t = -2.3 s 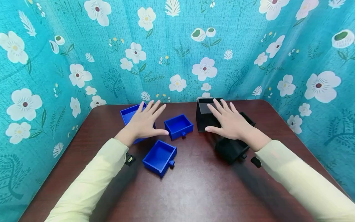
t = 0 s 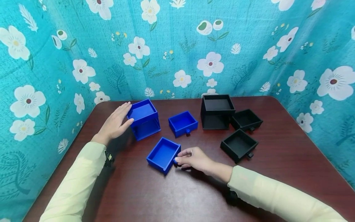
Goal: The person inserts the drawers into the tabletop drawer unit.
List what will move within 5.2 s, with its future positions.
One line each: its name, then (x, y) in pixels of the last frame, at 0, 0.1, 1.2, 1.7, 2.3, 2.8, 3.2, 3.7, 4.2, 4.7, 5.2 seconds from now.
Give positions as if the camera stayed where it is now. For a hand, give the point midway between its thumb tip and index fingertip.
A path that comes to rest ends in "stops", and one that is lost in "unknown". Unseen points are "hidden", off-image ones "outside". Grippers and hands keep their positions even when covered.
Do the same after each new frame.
blue plastic drawer: (164, 155) (164, 155) (164, 154) (164, 154) (163, 150) (161, 145) (157, 142) (154, 139) (153, 137) stops
right hand: (179, 158) (179, 159) (177, 161) (177, 162) (175, 159) (170, 154) (165, 151) (160, 148) (160, 146) (157, 145) (157, 144)

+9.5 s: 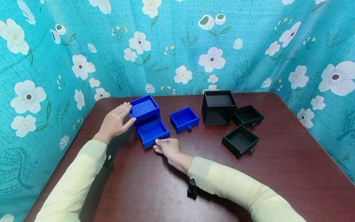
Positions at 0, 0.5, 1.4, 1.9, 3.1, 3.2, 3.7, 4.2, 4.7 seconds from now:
right hand: (159, 141) (159, 141) (157, 139) (156, 135) (152, 128) (152, 128) (156, 130) (164, 138) (182, 134)

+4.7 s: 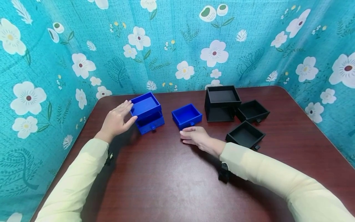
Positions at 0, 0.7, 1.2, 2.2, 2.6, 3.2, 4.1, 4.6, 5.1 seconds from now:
blue plastic drawer: (187, 117) (187, 117) (187, 116) (185, 116) (181, 121) (169, 127) (157, 127) (156, 126) (153, 126)
right hand: (184, 132) (194, 128) (196, 124) (194, 123) (190, 128) (180, 135) (167, 134) (164, 134) (160, 134)

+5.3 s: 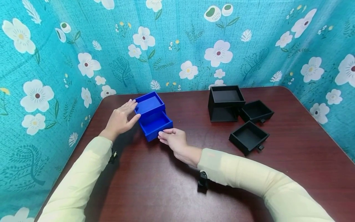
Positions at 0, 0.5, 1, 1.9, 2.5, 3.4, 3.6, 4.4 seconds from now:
blue plastic drawer: (156, 126) (157, 125) (156, 122) (154, 119) (154, 116) stops
right hand: (163, 133) (163, 132) (161, 129) (158, 123) (157, 120) (158, 120) (158, 121) (169, 127)

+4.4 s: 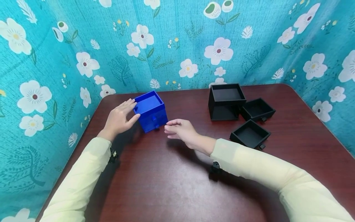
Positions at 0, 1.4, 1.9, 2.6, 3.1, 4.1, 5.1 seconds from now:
left hand: (140, 109) (182, 103) (204, 102) (223, 97) stops
right hand: (168, 126) (238, 119) (267, 117) (287, 132) (276, 142) (269, 147) (264, 150)

